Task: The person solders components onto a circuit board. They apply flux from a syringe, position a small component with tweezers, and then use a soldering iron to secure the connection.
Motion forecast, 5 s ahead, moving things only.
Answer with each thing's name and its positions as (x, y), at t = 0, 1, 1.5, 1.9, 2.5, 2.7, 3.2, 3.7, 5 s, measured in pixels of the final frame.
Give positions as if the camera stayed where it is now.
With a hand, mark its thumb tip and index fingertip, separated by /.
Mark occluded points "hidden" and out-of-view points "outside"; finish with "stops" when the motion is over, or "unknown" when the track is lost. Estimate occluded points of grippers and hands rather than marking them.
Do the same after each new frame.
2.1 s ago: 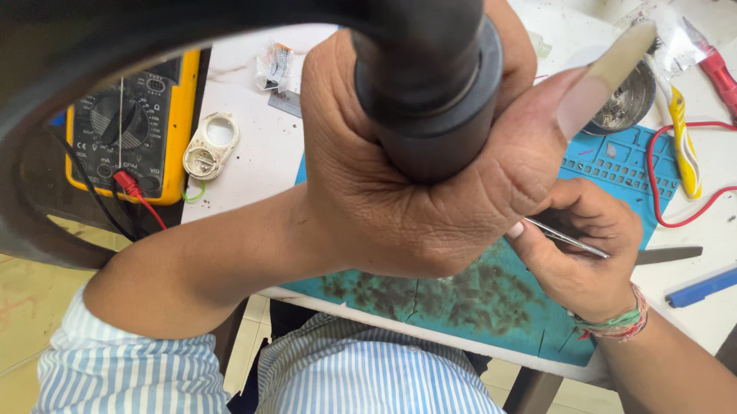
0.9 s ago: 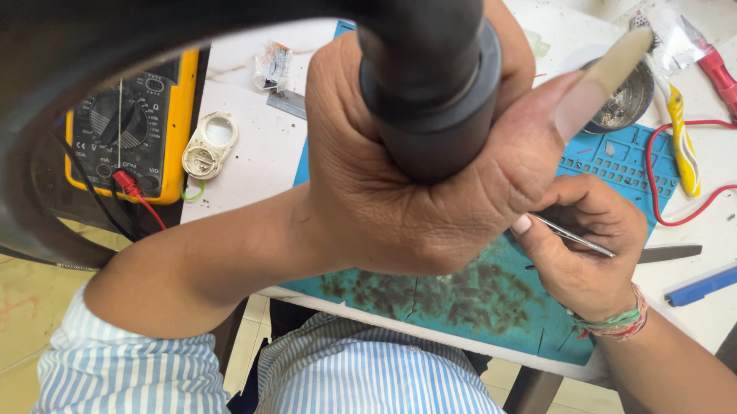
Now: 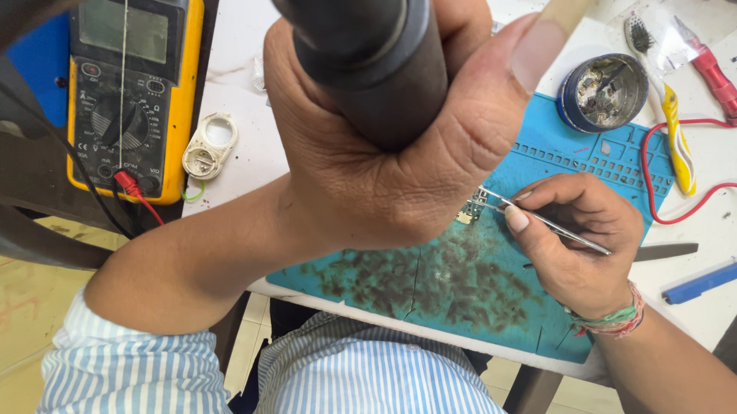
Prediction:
black hot air gun with yellow collar: (380, 80) (387, 87) (391, 99) (353, 89) (370, 102) (382, 106) (394, 122) (398, 123) (402, 117)
curved metal tweezers: (544, 222) (561, 202) (533, 240) (507, 212) (505, 179) (528, 189) (572, 193) (566, 199) (546, 220)
left hand: (535, 55)/(468, 118) (532, 44)/(473, 117) (543, 74)/(475, 139) (511, 62)/(456, 122) (531, 76)/(477, 129) (532, 76)/(480, 120) (539, 107)/(473, 140) (546, 115)/(484, 138) (618, 151)/(548, 154)
right hand: (519, 215)/(528, 205) (536, 182)/(528, 160) (496, 213)/(498, 193) (455, 235)/(482, 183) (465, 221)/(493, 163) (492, 202)/(515, 167) (538, 178)/(541, 161) (521, 196)/(532, 181) (503, 218)/(514, 205)

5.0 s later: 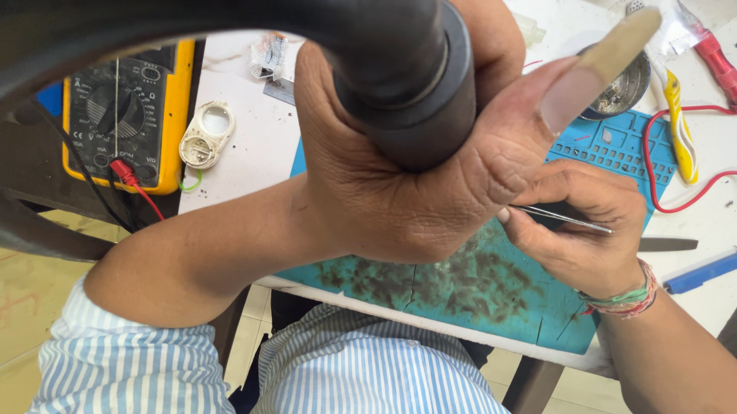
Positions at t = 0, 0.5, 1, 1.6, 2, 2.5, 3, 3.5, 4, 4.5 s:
left hand: (635, 140)/(560, 143) (637, 141)/(569, 139) (639, 138)/(575, 133) (646, 137)/(584, 126) (644, 138)/(589, 126) (638, 137)/(589, 120) (639, 140)/(594, 117) (641, 145)/(601, 117) (643, 149)/(603, 119) (649, 149)/(616, 113)

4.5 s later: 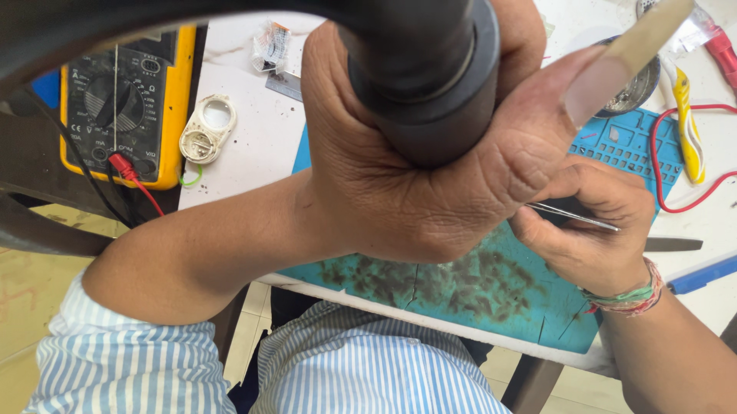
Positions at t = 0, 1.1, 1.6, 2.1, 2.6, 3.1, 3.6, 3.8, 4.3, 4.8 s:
left hand: (678, 147)/(640, 109) (571, 135)/(565, 98) (582, 134)/(570, 95) (655, 148)/(635, 97) (668, 148)/(646, 96) (662, 145)/(649, 87) (582, 137)/(576, 85) (568, 137)/(564, 83) (559, 142)/(556, 86) (554, 145)/(558, 91)

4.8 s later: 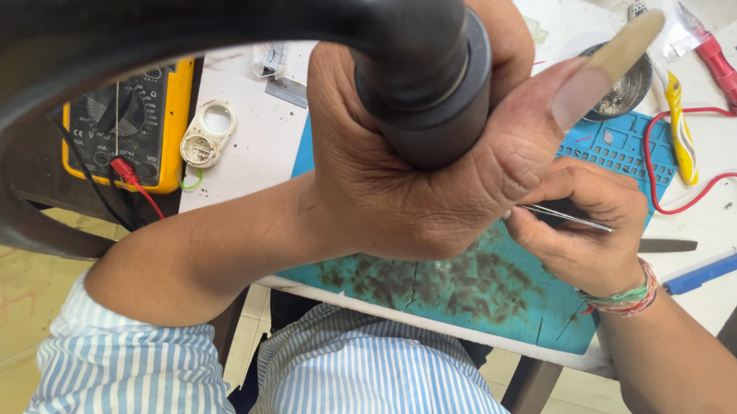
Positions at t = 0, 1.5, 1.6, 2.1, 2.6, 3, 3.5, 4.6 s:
left hand: (541, 145)/(545, 93) (582, 129)/(572, 44) (577, 138)/(568, 64) (557, 159)/(561, 104) (557, 158)/(570, 107) (554, 160)/(577, 114) (496, 108)/(503, 68) (713, 62)/outside

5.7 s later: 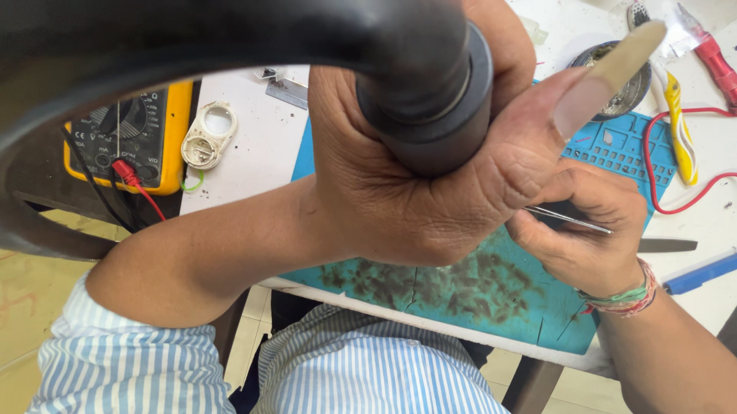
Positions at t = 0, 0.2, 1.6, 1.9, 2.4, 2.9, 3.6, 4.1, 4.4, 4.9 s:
black hot air gun with yellow collar: (427, 121) (427, 118) (434, 132) (426, 121) (439, 125) (440, 128) (420, 123) hidden (98, 267) (67, 121)
curved metal tweezers: (554, 215) (556, 215) (560, 219) (557, 217) (558, 218) (556, 217) (583, 203) (549, 176) (545, 172) (554, 163)
left hand: (646, 100)/outside (566, 139)/(562, 73) (465, 28)/(465, 18) (523, 149)/(528, 165) (505, 195)/(504, 156) (510, 154)/(505, 126) (531, 135)/(527, 79) (236, 128)/(273, 158) outside/(35, 219) outside
right hand: (510, 212)/(525, 204) (511, 212)/(526, 203) (517, 209)/(538, 201) (519, 216)/(535, 205) (515, 216)/(530, 200) (513, 217)/(522, 189) (537, 198)/(552, 187) (518, 173)/(530, 163) (517, 169)/(527, 159) (530, 158)/(541, 151)

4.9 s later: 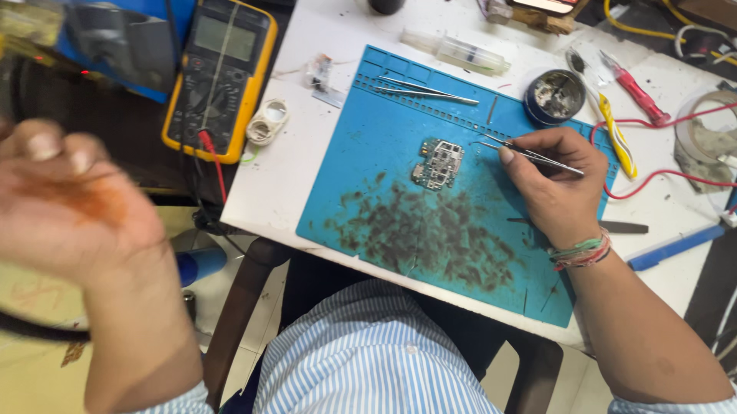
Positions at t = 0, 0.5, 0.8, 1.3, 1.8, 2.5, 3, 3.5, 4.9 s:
black hot air gun with yellow collar: (117, 109) (99, 56) (123, 71) (123, 71) (123, 71) (123, 71) hidden hidden hidden
curved metal tweezers: (530, 155) (533, 152) (539, 149) (543, 154) (624, 141) (617, 129) stops
clear flux syringe: (456, 51) (456, 51) (456, 51) (456, 51) (469, 58) (475, 64) stops
left hand: outside (55, 102)/(95, 77) (144, 155)/(210, 152) (451, 70)/(456, 18) (453, 64)/(470, 41) (447, 62)/(469, 50) stops
right hand: (508, 153)/(517, 146) (511, 149)/(519, 144) (516, 146)/(526, 141) (520, 151)/(530, 144) (605, 132)/(618, 122) (602, 126)/(607, 121) (601, 126)/(607, 121) (595, 123)/(599, 118) (595, 125)/(602, 120)

